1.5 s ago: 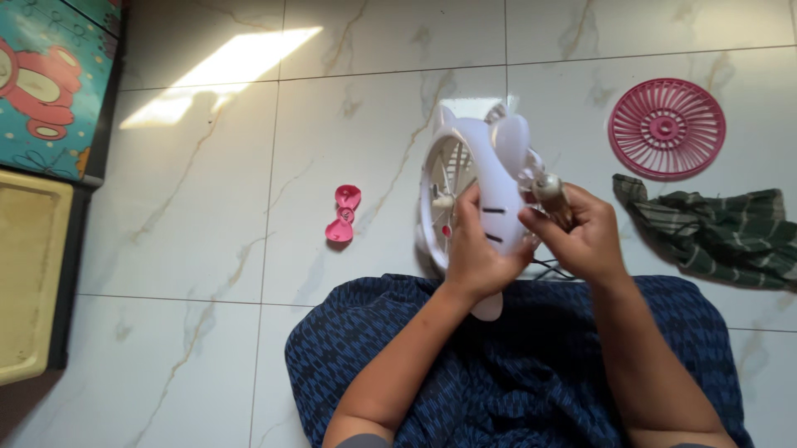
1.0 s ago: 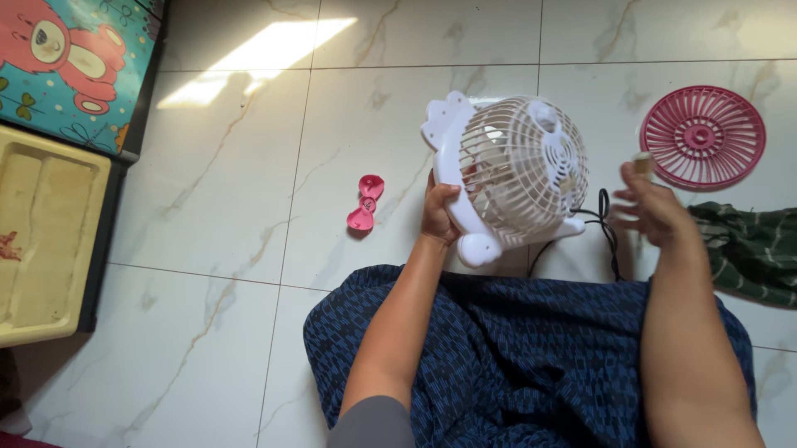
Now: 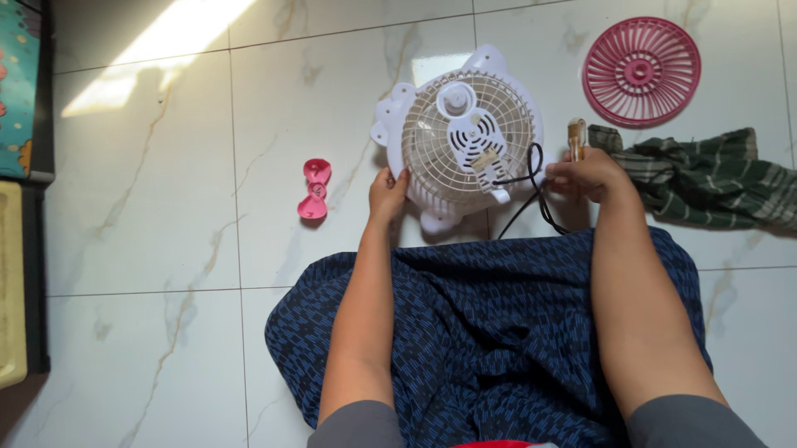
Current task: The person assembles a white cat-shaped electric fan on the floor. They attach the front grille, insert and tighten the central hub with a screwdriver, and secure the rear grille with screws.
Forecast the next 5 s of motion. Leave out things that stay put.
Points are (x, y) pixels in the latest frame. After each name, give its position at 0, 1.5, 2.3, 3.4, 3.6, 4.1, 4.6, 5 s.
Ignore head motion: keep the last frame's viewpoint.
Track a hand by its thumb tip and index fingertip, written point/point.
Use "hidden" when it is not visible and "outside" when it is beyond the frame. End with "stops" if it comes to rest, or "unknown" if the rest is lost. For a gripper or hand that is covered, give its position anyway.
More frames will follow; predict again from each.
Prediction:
white cat-shaped fan: (463, 139) (480, 133) stops
pink plastic bow: (315, 189) (315, 189) (315, 189) (391, 200) (398, 198) (424, 194) (358, 187) (355, 181)
amber-handled screwdriver: (578, 152) hidden hidden hidden hidden (434, 246) stops
black power cord with plug: (538, 187) (653, 149) (592, 200) stops
left hand: (407, 169)/(405, 167) (433, 198)/(420, 189) (391, 184)/(381, 179) (378, 221)/(376, 209) (380, 217)/(381, 208) (408, 211)/(400, 206) (351, 192)/(339, 192) (362, 196)/(342, 182)
right hand: (549, 171)/(558, 166) (718, 96)/(738, 91) (546, 121)/(547, 121) (423, 200)/(408, 192) (421, 195)/(404, 189) (416, 199)/(402, 200) (460, 236)/(452, 230) (470, 212)/(465, 210)

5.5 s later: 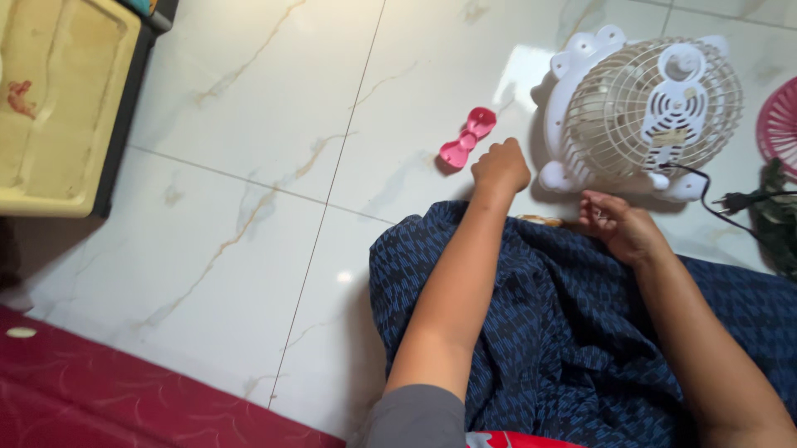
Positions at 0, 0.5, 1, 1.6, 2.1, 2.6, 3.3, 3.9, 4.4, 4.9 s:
left hand: (518, 165)/(513, 149) (547, 161)/(537, 147) (534, 170)/(525, 157) (520, 179)/(517, 169) (526, 184)/(522, 172) (523, 181)/(519, 169) (507, 155)/(511, 140) (506, 149)/(512, 135) (505, 151)/(511, 137) (500, 145)/(504, 131)
right hand: (596, 199)/(586, 195) (586, 182)/(583, 178) (562, 190)/(559, 190) (539, 199)/(537, 197) (537, 185)/(538, 187) (570, 199)/(564, 200) (694, 184)/(693, 181) (633, 211)/(629, 208) (619, 208)/(629, 206) (717, 183)/(712, 172)

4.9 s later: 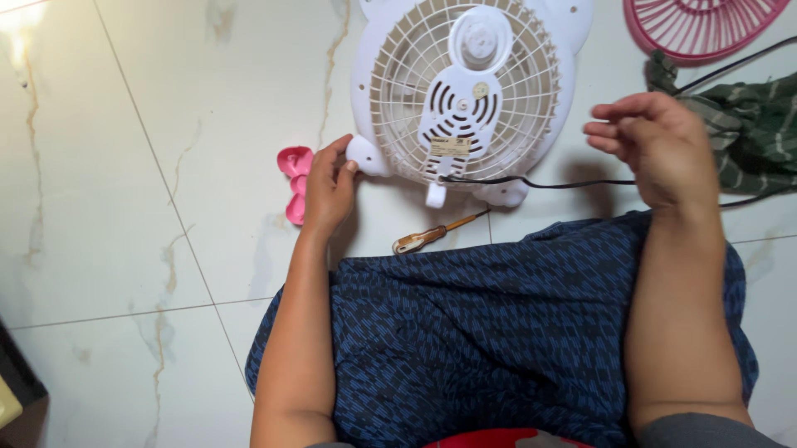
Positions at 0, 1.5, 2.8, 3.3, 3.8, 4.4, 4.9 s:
white cat-shaped fan: (463, 90) (463, 90) (463, 90) (463, 90) (463, 90) (464, 89) (482, 128)
left hand: (352, 162)/(349, 137) (350, 155)/(346, 131) (363, 159)/(357, 140) (362, 158)/(356, 139) (363, 159)/(358, 141) (368, 165)/(360, 145) (401, 214)/(397, 202)
right hand: (628, 120)/(618, 107) (665, 111)/(659, 94) outside outside outside (575, 10)/(567, 10) (564, 20)/(553, 23)

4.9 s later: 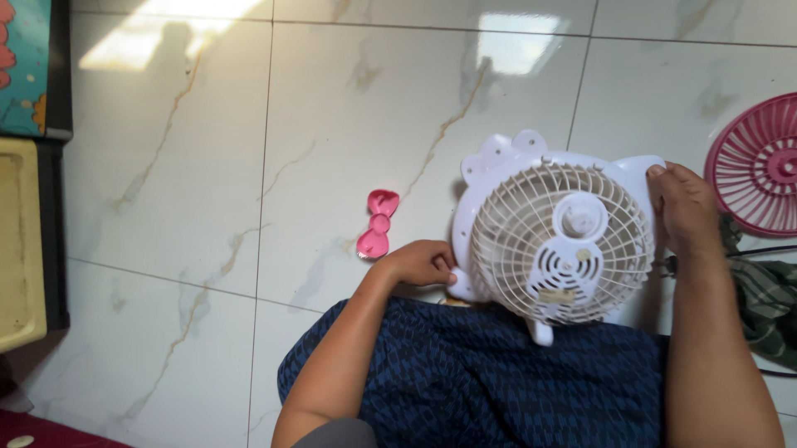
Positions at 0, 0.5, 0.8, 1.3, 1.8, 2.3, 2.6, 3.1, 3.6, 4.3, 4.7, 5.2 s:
white cat-shaped fan: (558, 236) (554, 234) (561, 236) (573, 237) (564, 240) (564, 238) (569, 233) (572, 237) (574, 230) (578, 226) (570, 228) (559, 235)
left hand: (453, 281)/(450, 267) (460, 186)/(464, 176) (478, 187)/(481, 176) (484, 188)/(486, 177) (477, 189)/(479, 177) (475, 189)/(478, 175) (477, 189)/(482, 173) (481, 187)/(486, 171) (477, 181)/(480, 167) (482, 177)/(486, 161) (482, 173)/(486, 156) (482, 171)/(487, 152)
right hand: (657, 170)/(645, 168) (643, 168)/(650, 174) (645, 168)/(653, 170) (657, 170)/(669, 153) (659, 172)/(672, 159) (659, 167)/(663, 169) (657, 163)/(666, 157) (666, 165)/(666, 154) (743, 166)/(743, 144) (764, 125)/(750, 130) (694, 132)/(689, 118) (554, 133)/(554, 121)

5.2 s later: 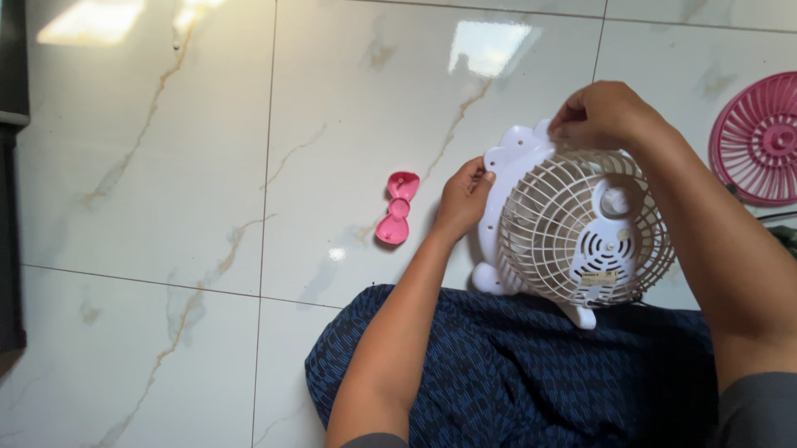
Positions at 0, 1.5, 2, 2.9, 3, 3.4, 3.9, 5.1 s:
white cat-shaped fan: (575, 221) (586, 216) (591, 187) (560, 129) stops
amber-handled screwdriver: hidden hidden hidden (521, 293) (521, 293) (516, 286) (516, 287) (570, 248)
round pink fan grille: (765, 139) (765, 139) (765, 139) (787, 135) (776, 138) stops
green checked cloth: (785, 239) (785, 239) (785, 239) (785, 239) (785, 239) (785, 239) (785, 239) outside
left hand: (492, 175)/(495, 159) (491, 163)/(490, 151) (490, 189)/(488, 206) (442, 155)/(425, 146) (470, 203)/(453, 198) (492, 309)/(474, 286) (484, 264)/(455, 262) (482, 219)/(464, 206)
right hand: (558, 136)/(556, 127) (654, 104)/(660, 82) (700, 155)/(736, 130) (721, 194)/(740, 185) (628, 239)/(637, 228) (539, 307)/(543, 300) (491, 311)/(488, 299) outside

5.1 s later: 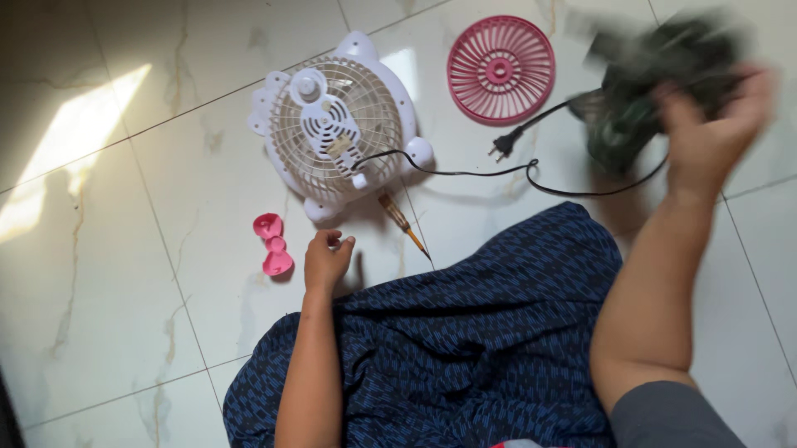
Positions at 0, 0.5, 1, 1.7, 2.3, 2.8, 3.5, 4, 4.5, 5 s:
amber-handled screwdriver: (402, 223) (402, 223) (402, 223) (402, 223) (402, 223) (439, 227) (361, 255) (356, 259) (342, 270) (350, 257)
round pink fan grille: (501, 70) (501, 70) (501, 70) (579, 21) (484, 150) stops
green checked cloth: (660, 87) (689, 91) (714, 95) (657, 130) stops
left hand: (350, 238)/(337, 235) (353, 237)/(339, 232) (346, 237)/(322, 232) (327, 219)/(323, 214) (366, 232)/(363, 230) (368, 233)/(356, 232) (376, 228)/(367, 221) (373, 233)/(362, 225) (353, 271)/(339, 249) (363, 251)/(354, 233)

